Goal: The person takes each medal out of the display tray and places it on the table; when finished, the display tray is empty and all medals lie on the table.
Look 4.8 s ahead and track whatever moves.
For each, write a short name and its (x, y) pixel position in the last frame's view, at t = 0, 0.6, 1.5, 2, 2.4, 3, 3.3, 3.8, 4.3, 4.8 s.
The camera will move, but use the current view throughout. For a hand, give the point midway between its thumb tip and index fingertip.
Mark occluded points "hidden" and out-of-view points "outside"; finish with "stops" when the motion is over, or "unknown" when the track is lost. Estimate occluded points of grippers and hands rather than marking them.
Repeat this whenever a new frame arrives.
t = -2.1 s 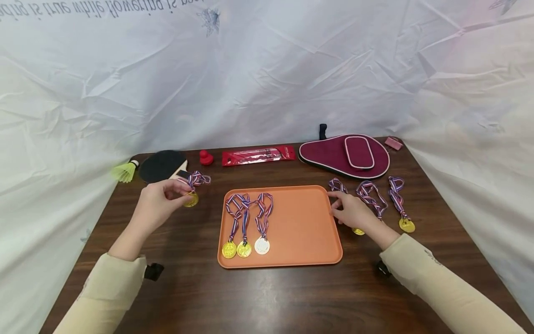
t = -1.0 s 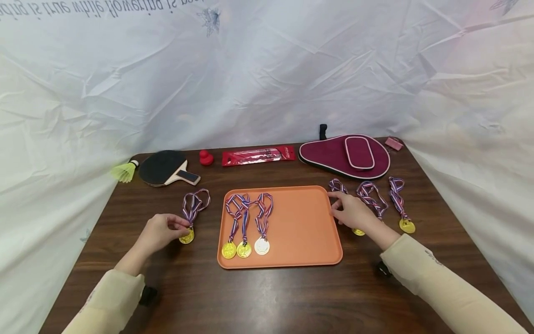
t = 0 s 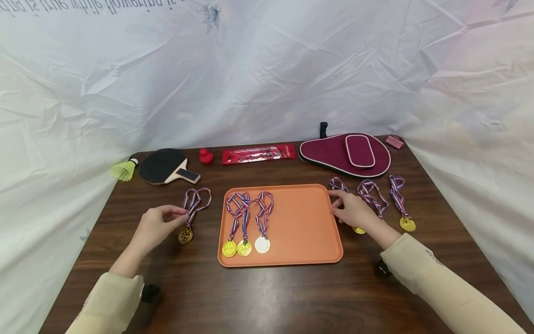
gold medal with striped ribbon: (264, 225) (264, 225) (263, 226) (264, 226) (267, 227) (270, 227) (272, 225) (262, 212) (235, 196) (192, 190)
left hand: (187, 218) (243, 239) (262, 247) (263, 248) (264, 247) (267, 242) (269, 237) (258, 223) (230, 207) (186, 200)

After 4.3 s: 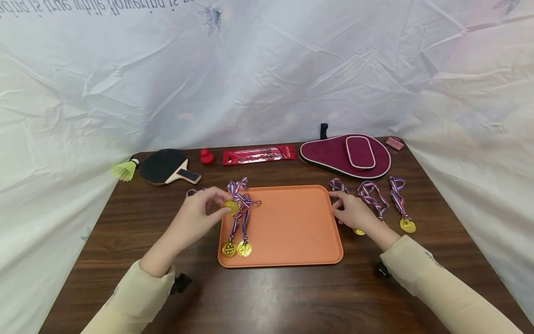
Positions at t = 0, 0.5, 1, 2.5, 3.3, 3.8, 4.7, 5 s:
gold medal with striped ribbon: (235, 197) (194, 189) (163, 192) (160, 220) stops
left hand: (230, 207) (187, 200) (157, 203) (154, 236) (161, 225) (207, 234) (230, 249) (231, 250)

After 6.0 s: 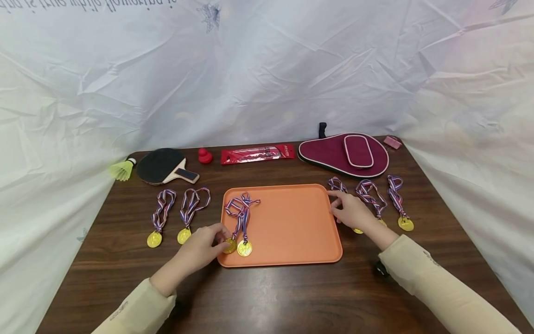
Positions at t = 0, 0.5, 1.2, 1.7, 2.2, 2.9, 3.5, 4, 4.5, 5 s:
gold medal with striped ribbon: (236, 228) (229, 224) (192, 201) (157, 191) (129, 198) (136, 220) (138, 224) stops
left hand: (230, 245) (223, 235) (184, 209) (149, 200) (122, 207) (125, 232) (127, 239) (125, 238) (143, 226) (203, 233)

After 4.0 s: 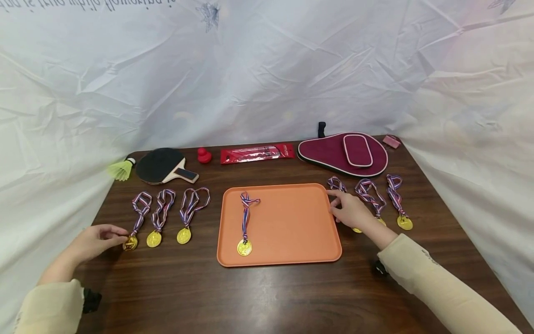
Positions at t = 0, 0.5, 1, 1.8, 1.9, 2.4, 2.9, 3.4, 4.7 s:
left hand: (124, 238) (142, 226) (203, 233) (238, 246) (240, 247) (243, 249) (244, 248) (242, 249) (237, 234)

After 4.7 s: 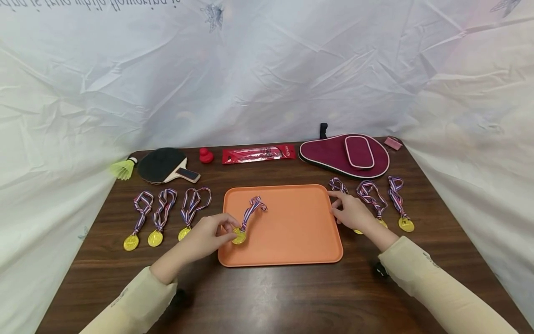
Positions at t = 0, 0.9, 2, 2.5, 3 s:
gold medal with striped ribbon: (246, 221) (191, 196) (107, 217) (109, 230) (112, 231)
left hand: (238, 234) (181, 211) (97, 231) (97, 247) (97, 250)

